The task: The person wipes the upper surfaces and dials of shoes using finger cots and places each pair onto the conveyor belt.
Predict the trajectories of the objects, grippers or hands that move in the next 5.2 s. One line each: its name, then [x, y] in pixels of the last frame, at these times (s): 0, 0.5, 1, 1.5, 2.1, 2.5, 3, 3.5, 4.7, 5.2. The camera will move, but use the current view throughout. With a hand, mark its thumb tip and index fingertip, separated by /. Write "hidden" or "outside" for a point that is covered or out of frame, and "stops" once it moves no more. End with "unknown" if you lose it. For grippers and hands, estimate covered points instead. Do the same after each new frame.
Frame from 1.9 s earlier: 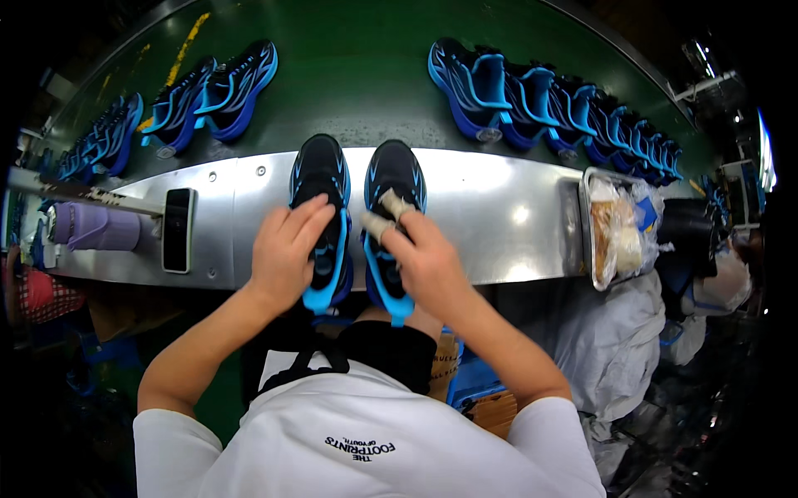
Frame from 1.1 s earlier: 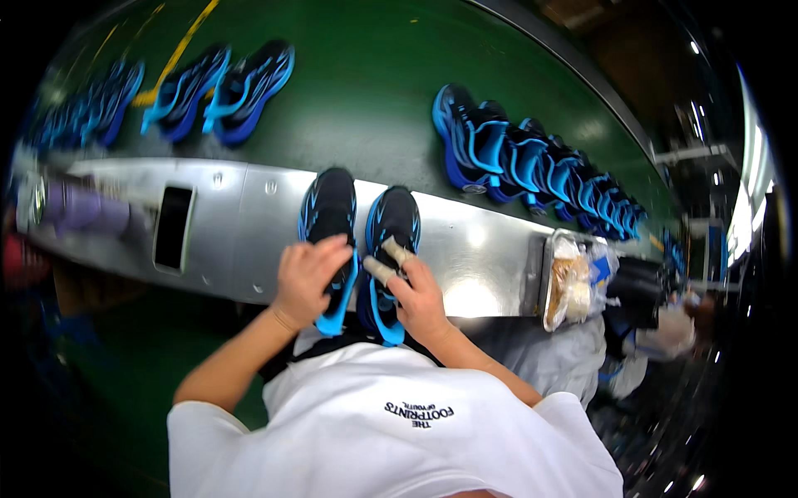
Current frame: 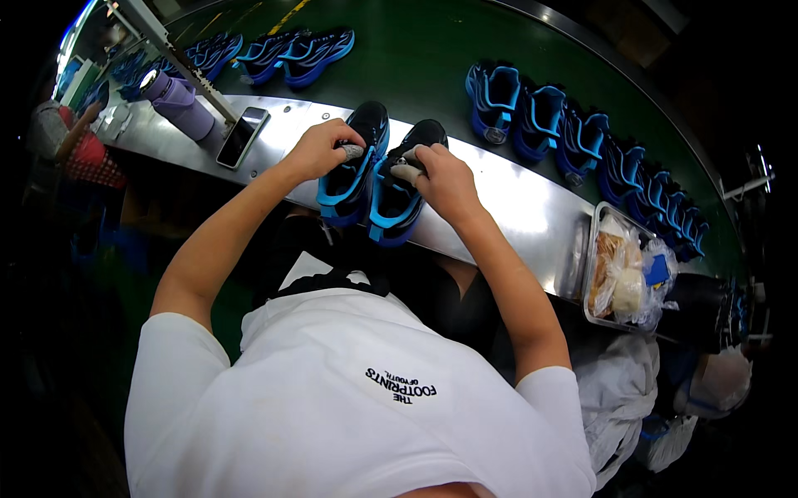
left hand: [347, 153]/[360, 146] [358, 173]/[369, 168] [351, 170]/[375, 154] [349, 180]/[376, 167] [340, 165]/[372, 151] [379, 230]/[400, 232] [391, 220]/[407, 223] [388, 222]/[406, 223] [388, 201]/[411, 186] [375, 227]/[392, 225]
right hand: [402, 176]/[404, 156] [413, 193]/[402, 169] [409, 196]/[409, 173] [393, 199]/[399, 178] [396, 199]/[394, 182] [397, 200]/[393, 172] [402, 203]/[397, 177] [401, 200]/[395, 174] [400, 214]/[410, 173] [398, 204]/[401, 178]

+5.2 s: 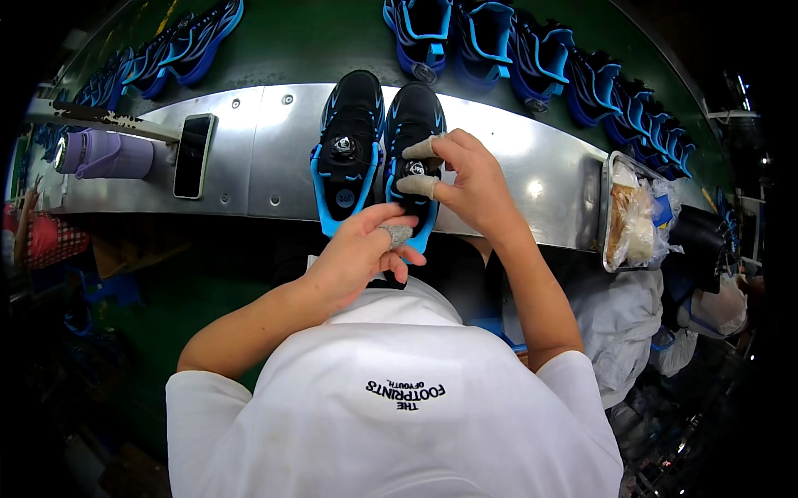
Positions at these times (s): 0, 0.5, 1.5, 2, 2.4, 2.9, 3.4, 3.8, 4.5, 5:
black and blue sneaker: [349, 152] [349, 152] [351, 164] [350, 164] [346, 162] [341, 161] [350, 159] [256, 109] [220, 31] [220, 31]
black and blue sneaker: [414, 166] [412, 160] [409, 174] [409, 174] [409, 174] [409, 174] [415, 173] [318, 112] [265, 9] [265, 9]
black and blue sneaker: [418, 34] [418, 34] [418, 34] [418, 34] [418, 34] [418, 34] [418, 34] [418, 34] [362, 34] [348, 157]
black and blue sneaker: [483, 44] [483, 44] [483, 44] [483, 44] [483, 44] [483, 44] [483, 44] [483, 44] [426, 52] [419, 158]
left hand: [400, 228]/[410, 210] [397, 208]/[401, 188] [347, 181]/[362, 149] [353, 170]/[358, 133] [319, 185]/[329, 165] [341, 241]/[367, 214] [380, 257]/[403, 231] [301, 158]/[290, 137] [379, 66]/[369, 54] [331, 202]/[323, 153]
right hand: [415, 190]/[409, 156] [416, 175]/[414, 148] [348, 111]/[350, 78] [348, 112]/[351, 80] [352, 131]/[338, 110] [346, 172]/[336, 144] [364, 128]/[359, 114] [474, 80]/[462, 80] [429, 93]/[444, 85] [462, 207]/[466, 150]

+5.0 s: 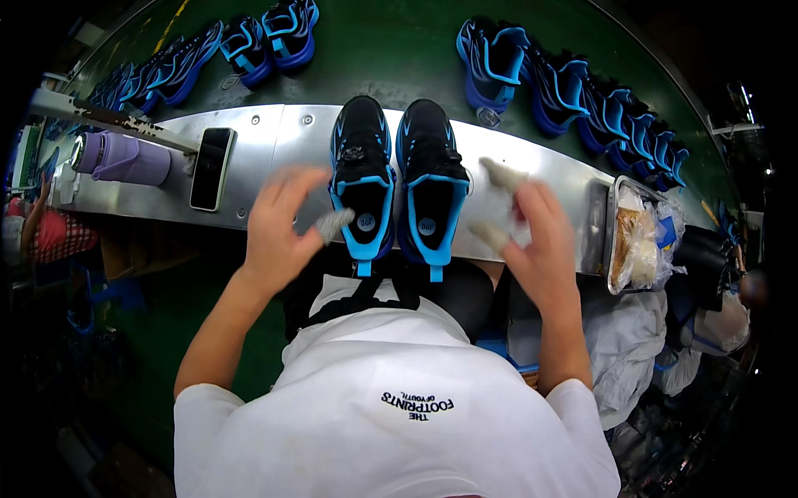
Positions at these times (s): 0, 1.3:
left hand: [345, 223]/[340, 176] [357, 228]/[383, 209]
right hand: [471, 232]/[477, 177] [456, 217]/[426, 183]

